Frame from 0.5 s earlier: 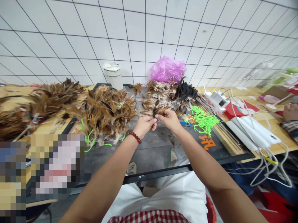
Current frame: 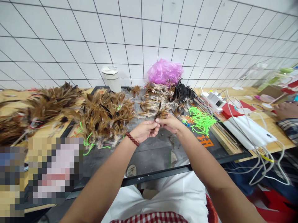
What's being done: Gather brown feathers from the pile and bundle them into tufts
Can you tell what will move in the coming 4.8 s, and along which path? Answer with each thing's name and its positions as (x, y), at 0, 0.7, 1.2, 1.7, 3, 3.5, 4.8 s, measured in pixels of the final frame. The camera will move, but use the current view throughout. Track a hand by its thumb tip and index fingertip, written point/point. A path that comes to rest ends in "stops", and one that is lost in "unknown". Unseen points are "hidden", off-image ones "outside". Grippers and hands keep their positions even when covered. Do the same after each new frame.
tuft of brown feathers: (159, 115) (149, 110) (136, 105) (137, 106) (147, 110) (145, 109) (137, 102)
left hand: (160, 124)/(159, 127) (154, 117)/(155, 119) (141, 110)/(142, 113) (143, 111)/(144, 114) (154, 115)/(153, 119) (150, 116)/(151, 117) (144, 108)/(144, 111)
right hand: (156, 121)/(158, 121) (152, 121)/(154, 107) (155, 124)/(156, 120) (157, 118)/(159, 117) (154, 116)/(156, 119) (155, 115)/(161, 119) (154, 117)/(155, 107)

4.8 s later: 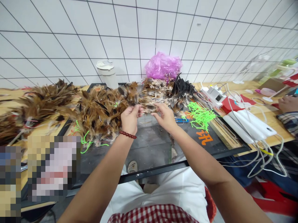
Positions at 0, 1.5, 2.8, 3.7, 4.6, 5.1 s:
tuft of brown feathers: (133, 98) (131, 104) (142, 100) (143, 102) stops
left hand: (141, 105)/(141, 107) (138, 108)/(139, 111) (147, 106)/(147, 108) (150, 108)/(148, 111) (149, 109)/(149, 111) (152, 109)/(150, 113)
right hand: (152, 113)/(153, 103) (151, 114)/(147, 112) (150, 105)/(152, 107) (148, 104)/(151, 109) (150, 103)/(154, 108) (149, 102)/(151, 104)

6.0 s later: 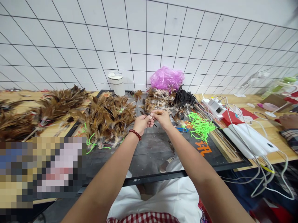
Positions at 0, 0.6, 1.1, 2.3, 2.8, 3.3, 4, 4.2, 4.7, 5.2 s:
tuft of brown feathers: (148, 109) (146, 107) (151, 113) (148, 113) (149, 118) (146, 118) (148, 122) stops
left hand: (153, 115)/(152, 119) (152, 113)/(150, 117) (157, 121)/(155, 123) (150, 112)/(148, 112) (151, 113)/(153, 117) (148, 111)/(149, 115) (152, 112)/(150, 118) (151, 112)/(150, 118) (150, 112)/(150, 116) (154, 116)/(154, 119)
right hand: (150, 114)/(152, 113) (153, 111)/(153, 110) (154, 117)/(156, 119) (150, 114)/(150, 118) (148, 118)/(152, 121) (146, 124)/(150, 127) (155, 117)/(148, 105) (155, 117)/(148, 106) (154, 113)/(151, 107) (153, 112)/(154, 113)

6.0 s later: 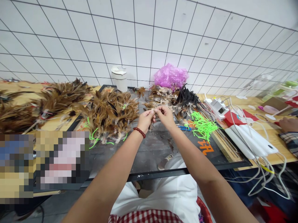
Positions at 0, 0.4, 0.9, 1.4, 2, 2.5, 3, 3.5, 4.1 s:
right hand: (155, 110)/(155, 112) (156, 109)/(157, 110) (157, 110)/(153, 109) (156, 110)/(157, 114) (158, 109)/(154, 105) (158, 109)/(155, 105) (156, 111)/(154, 112) unknown

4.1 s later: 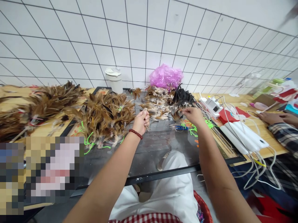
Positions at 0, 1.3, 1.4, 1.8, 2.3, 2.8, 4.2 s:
tuft of brown feathers: (146, 121) (148, 121) (148, 122) (154, 123) (157, 127) (162, 128) (160, 124)
left hand: (148, 110)/(147, 114) (151, 110)/(150, 114) (151, 110)/(150, 115) (161, 118)/(160, 123) (163, 117)/(162, 121) (165, 127)/(164, 132) (163, 122)/(163, 127)
right hand: (183, 113)/(182, 113) (181, 116)/(183, 118) (178, 115)/(180, 117) (170, 114)/(171, 117) (169, 116)/(168, 118) (166, 120)/(165, 122) (164, 118)/(163, 119)

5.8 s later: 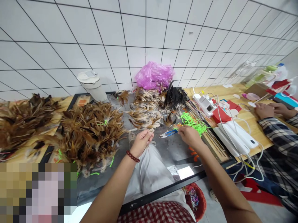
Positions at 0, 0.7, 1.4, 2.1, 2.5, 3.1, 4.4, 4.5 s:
neon green string: (181, 126) (152, 129) (156, 131) (154, 129) (156, 131) (153, 133) (150, 134) (150, 136)
left hand: (154, 133)/(153, 137) (149, 131)/(150, 134) (152, 132)/(153, 136) (147, 131)/(149, 134) (151, 132)/(152, 136) (150, 132)/(150, 136) (156, 139)/(154, 145) (156, 140)/(154, 146)
right hand: (180, 132)/(179, 132) (155, 132)/(153, 129) (154, 131)/(155, 132) (161, 127)/(163, 128) (163, 126)/(165, 126) (158, 132)/(159, 132) (149, 135)/(151, 135) (146, 135)/(148, 135)

